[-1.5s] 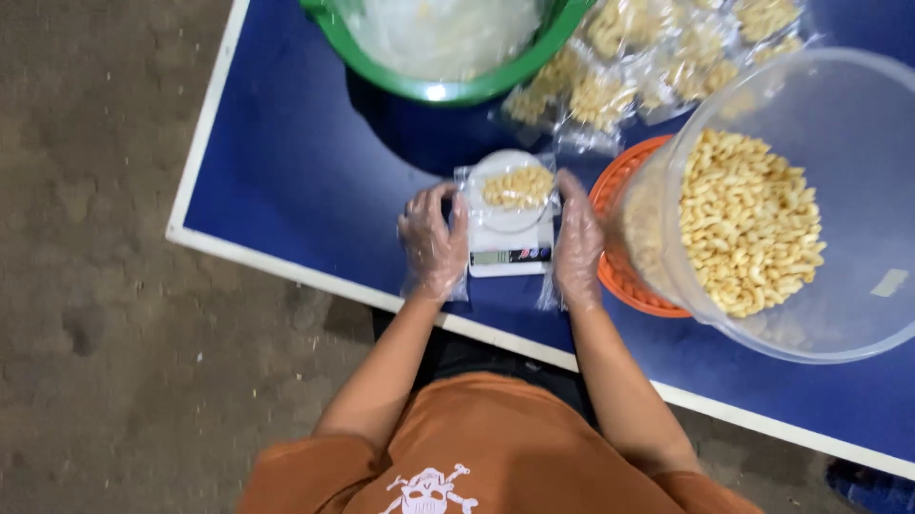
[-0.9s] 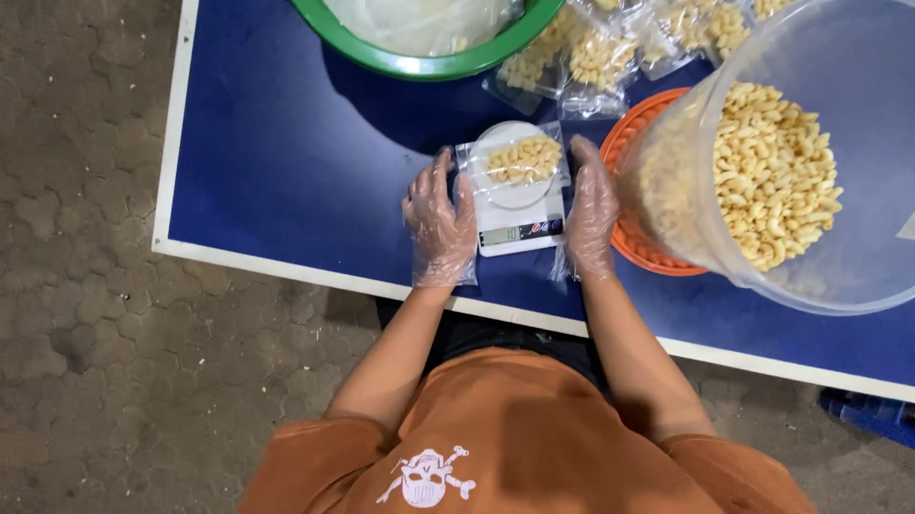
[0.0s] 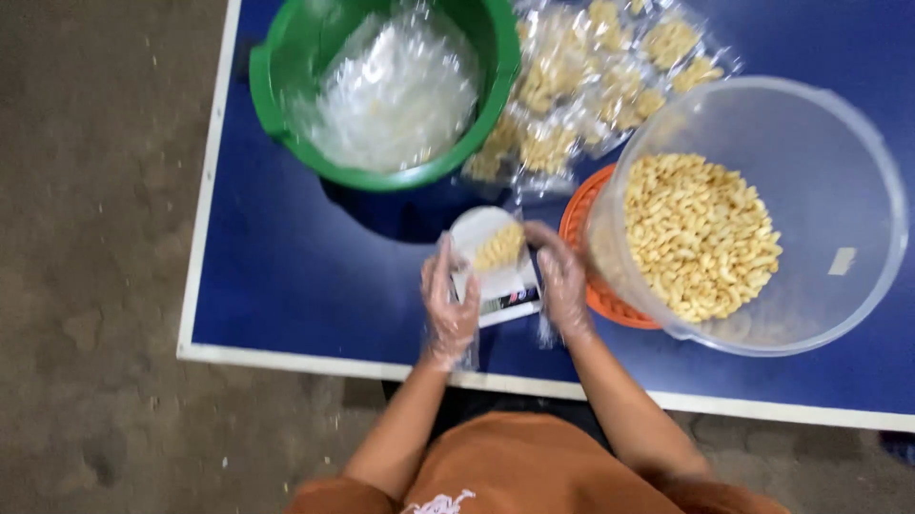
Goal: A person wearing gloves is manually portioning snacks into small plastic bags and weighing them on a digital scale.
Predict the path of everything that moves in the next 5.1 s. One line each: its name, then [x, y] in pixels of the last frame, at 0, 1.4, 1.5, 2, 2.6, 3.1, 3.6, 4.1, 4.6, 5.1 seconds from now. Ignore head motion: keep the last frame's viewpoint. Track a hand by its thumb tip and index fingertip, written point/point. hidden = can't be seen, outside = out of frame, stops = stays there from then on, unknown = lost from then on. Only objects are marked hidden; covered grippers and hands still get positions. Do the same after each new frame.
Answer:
small clear bag of snacks: [496, 248] hidden hidden [601, 98] [605, 101] [615, 121] [611, 114] [495, 219] [492, 248] [481, 243]
left hand: [475, 275]/[447, 239] [606, 113]/[673, 84] [582, 102]/[682, 102] [611, 98]/[722, 120] [614, 74]/[729, 115] [674, 132]/[722, 144] [643, 124]/[688, 59] [537, 227]/[432, 148] [515, 279]/[457, 230] [408, 259]/[390, 218]
right hand: [542, 248]/[532, 226] [541, 255]/[529, 240] [539, 255]/[528, 241] [539, 255]/[529, 244] [535, 256]/[527, 244] [536, 257]/[527, 248] [535, 255]/[528, 243] [535, 253]/[528, 241] [545, 252]/[527, 236] [559, 259]/[557, 213]

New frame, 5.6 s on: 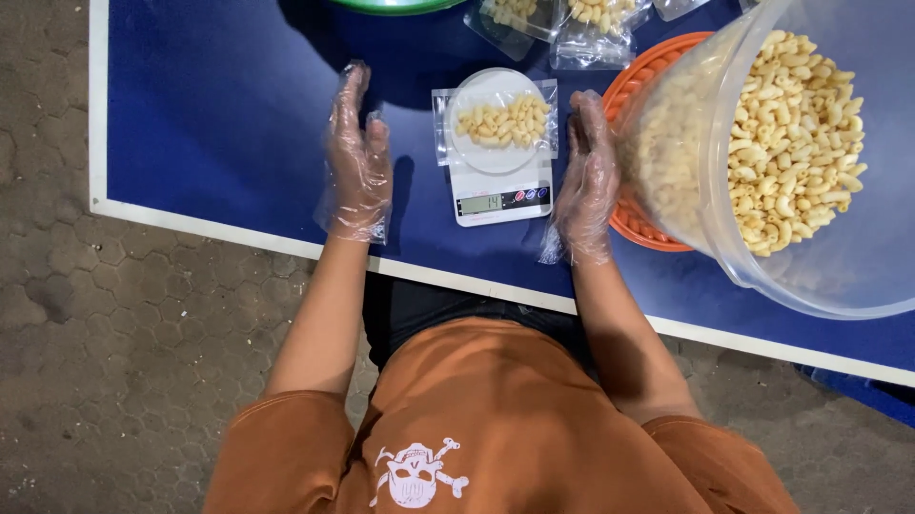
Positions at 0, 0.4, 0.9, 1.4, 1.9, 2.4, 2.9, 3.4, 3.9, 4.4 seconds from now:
small clear bag of snacks: [499, 121] [499, 121] [499, 121] [499, 121] [563, 155] [709, 61] [777, 31] [772, 20] [813, 12] outside
left hand: [374, 120]/[357, 69] [399, 137]/[378, 86] [420, 141]/[397, 92] [463, 156]/[444, 101] [602, 159]/[581, 139] [732, 63]/outside outside/[890, 10] outside outside [711, 69]/outside
right hand: [597, 156]/[590, 103] [592, 150]/[589, 106] [576, 141]/[580, 108] [570, 134]/[563, 113] [584, 145]/[579, 110] [571, 156]/[590, 118] [571, 151]/[575, 114] [566, 153]/[564, 127] [560, 153]/[560, 133] [555, 152]/[554, 136]

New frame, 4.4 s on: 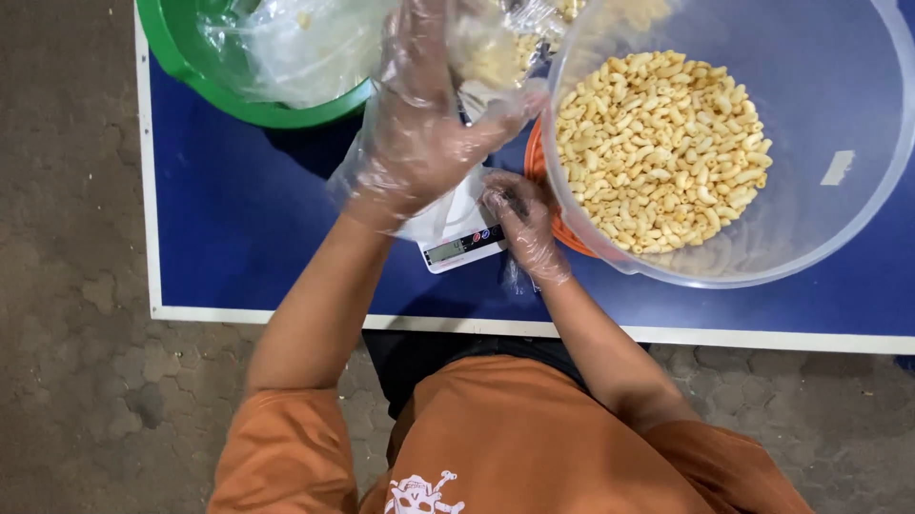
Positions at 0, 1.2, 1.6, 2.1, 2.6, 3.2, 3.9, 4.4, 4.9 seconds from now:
small clear bag of snacks: [489, 54] [429, 178] [425, 178] [425, 178] [425, 178] [423, 179] [347, 186] [263, 167] [309, 184]
left hand: [533, 108]/outside [395, 173]/[379, 164] [326, 159]/[340, 162] [355, 159]/[360, 145] [383, 157]/[378, 149] [365, 149]/[381, 161] [314, 158]/[321, 161] [245, 193]/[248, 187] [252, 210]/[264, 203]
right hand: [490, 195]/[487, 181] [488, 184]/[486, 159] [490, 183]/[487, 160] [486, 183]/[480, 171] [485, 181]/[473, 173] [481, 184]/[471, 173] [507, 185]/[490, 168] [495, 186]/[482, 180] [494, 186]/[483, 179]

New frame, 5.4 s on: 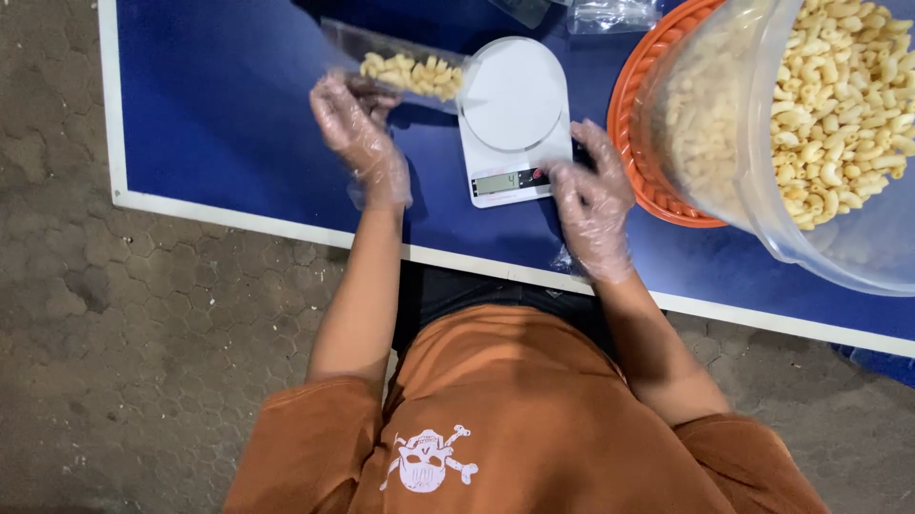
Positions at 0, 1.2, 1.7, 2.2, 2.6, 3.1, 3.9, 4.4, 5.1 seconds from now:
small clear bag of snacks: [406, 71] [406, 50] [406, 52] [415, 61] [487, 92] [503, 96] [503, 96] [503, 96] [520, 109]
left hand: [335, 82]/[350, 75] [323, 67]/[339, 56] [323, 68]/[339, 58] [332, 68]/[347, 58] [407, 72]/[416, 76] [383, 69]/[385, 54] [387, 70]/[396, 56] [404, 61]/[410, 47] [454, 89]/[449, 69]
right hand: [565, 166]/[548, 157] [547, 171]/[542, 175] [566, 170]/[571, 143] [567, 165]/[568, 150] [573, 161]/[576, 146] [587, 157]/[587, 140] [587, 157]/[589, 138] [577, 138]/[598, 108] [511, 164]/[569, 91]

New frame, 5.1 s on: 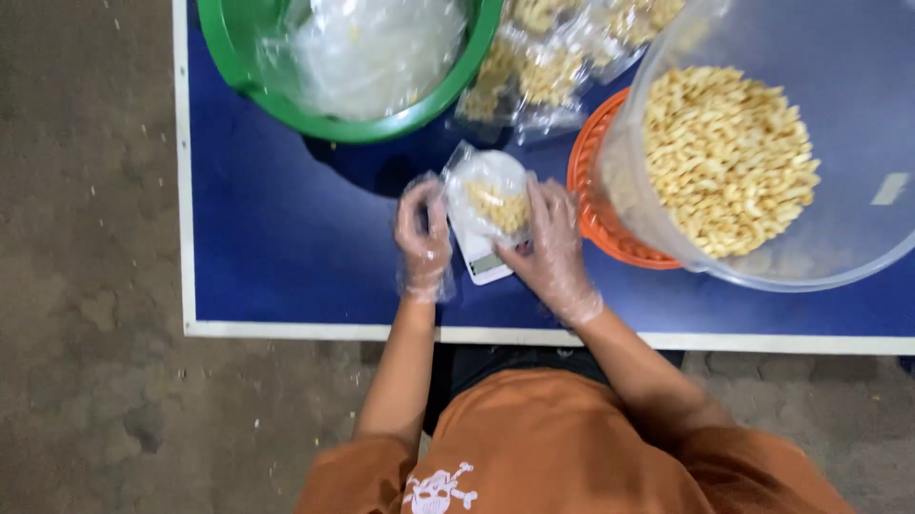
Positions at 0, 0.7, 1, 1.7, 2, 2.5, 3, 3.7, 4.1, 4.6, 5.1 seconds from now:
small clear bag of snacks: [493, 201] [534, 264] [544, 265] [557, 299] [535, 287] [541, 126] [567, 161] [574, 303] [565, 317] [588, 286] [588, 302]
left hand: [438, 198]/[433, 185] [554, 254]/[538, 240] [546, 251]/[540, 244] [550, 249]/[535, 252] [508, 232]/[508, 245] [477, 143]/[489, 141] [518, 155]/[513, 157] [547, 270]/[540, 260] [538, 269]/[539, 270] [564, 237]/[549, 237] [572, 256]/[561, 256]
right hand: [497, 243]/[527, 182] [522, 262]/[537, 239] [550, 255]/[549, 247] [536, 258]/[548, 247] [559, 248]/[559, 259] [576, 259]/[564, 272] [569, 264]/[564, 255] [543, 273]/[546, 264] [543, 275]/[540, 272] [567, 246]/[567, 242] [562, 253]/[571, 254]

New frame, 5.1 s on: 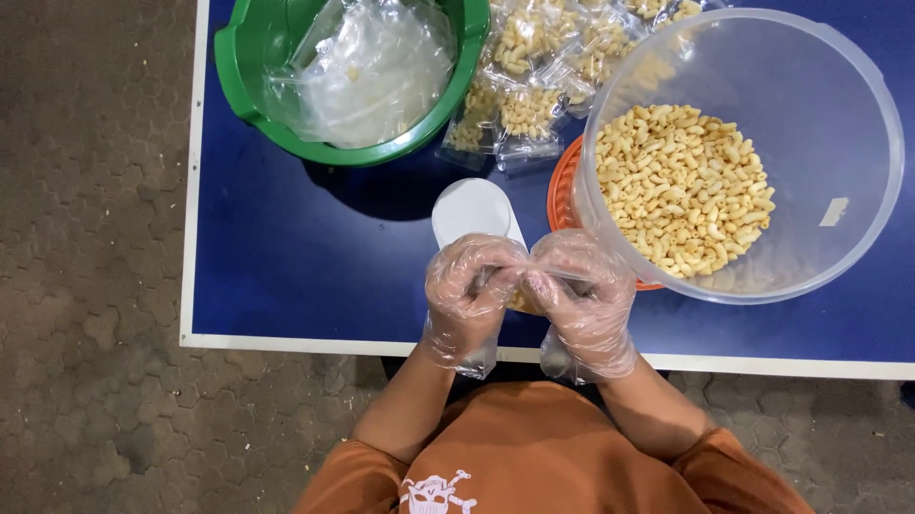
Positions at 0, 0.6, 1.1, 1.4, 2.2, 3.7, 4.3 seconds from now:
small clear bag of snacks: [523, 293] [500, 206] [563, 130] [612, 45] stops
empty clear plastic bag: hidden hidden hidden hidden hidden [354, 66] [510, 201]
left hand: [527, 262]/[518, 262] [469, 164]/[469, 161] [548, 98]/[533, 89] [561, 4]/outside [396, 102]/[356, 30] [374, 56]/outside [501, 204]/[484, 222]
right hand: [521, 260]/[529, 261] [553, 296]/[547, 280] [536, 288]/[528, 295] [541, 287]/[535, 296] [540, 286]/[532, 293] [536, 290]/[529, 292] [463, 285]/[584, 183]

